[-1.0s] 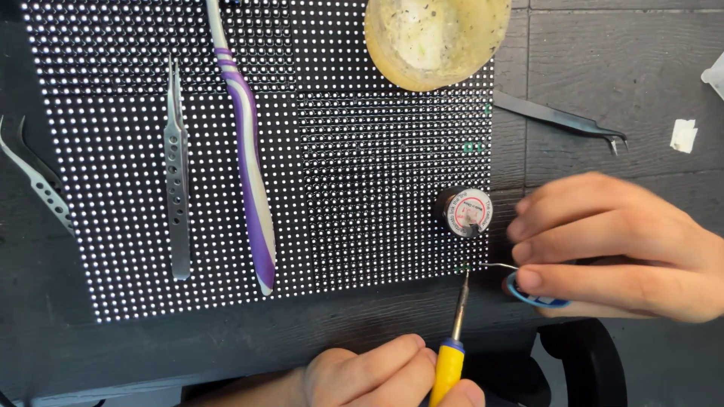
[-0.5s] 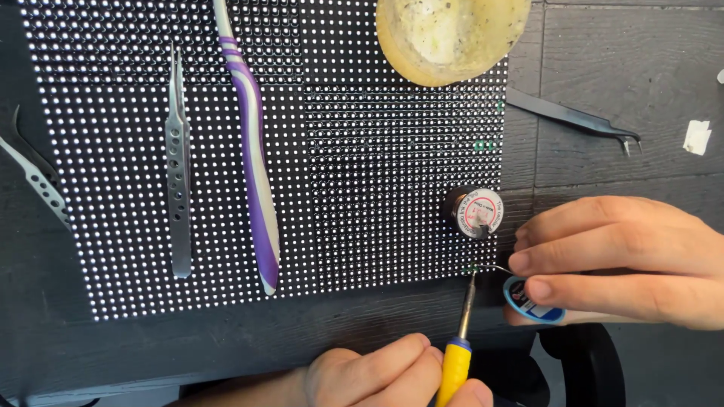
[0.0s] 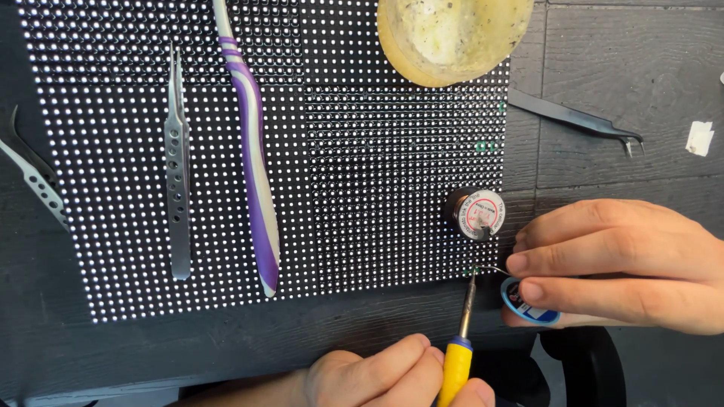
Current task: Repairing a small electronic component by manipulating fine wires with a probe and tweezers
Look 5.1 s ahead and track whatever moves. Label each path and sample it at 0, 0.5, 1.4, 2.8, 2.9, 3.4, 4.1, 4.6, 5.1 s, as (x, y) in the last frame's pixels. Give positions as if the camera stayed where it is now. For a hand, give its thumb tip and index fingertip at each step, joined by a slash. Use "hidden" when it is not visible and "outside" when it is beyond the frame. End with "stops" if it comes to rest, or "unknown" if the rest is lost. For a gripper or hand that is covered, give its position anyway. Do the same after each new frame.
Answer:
right hand: (550, 315)/(527, 283) (553, 315)/(523, 280) (551, 318)/(523, 282) (542, 323)/(526, 283) (541, 320)/(522, 282) (532, 320)/(522, 282) (539, 322)/(521, 284) (549, 324)/(523, 287) (550, 328)/(524, 288)

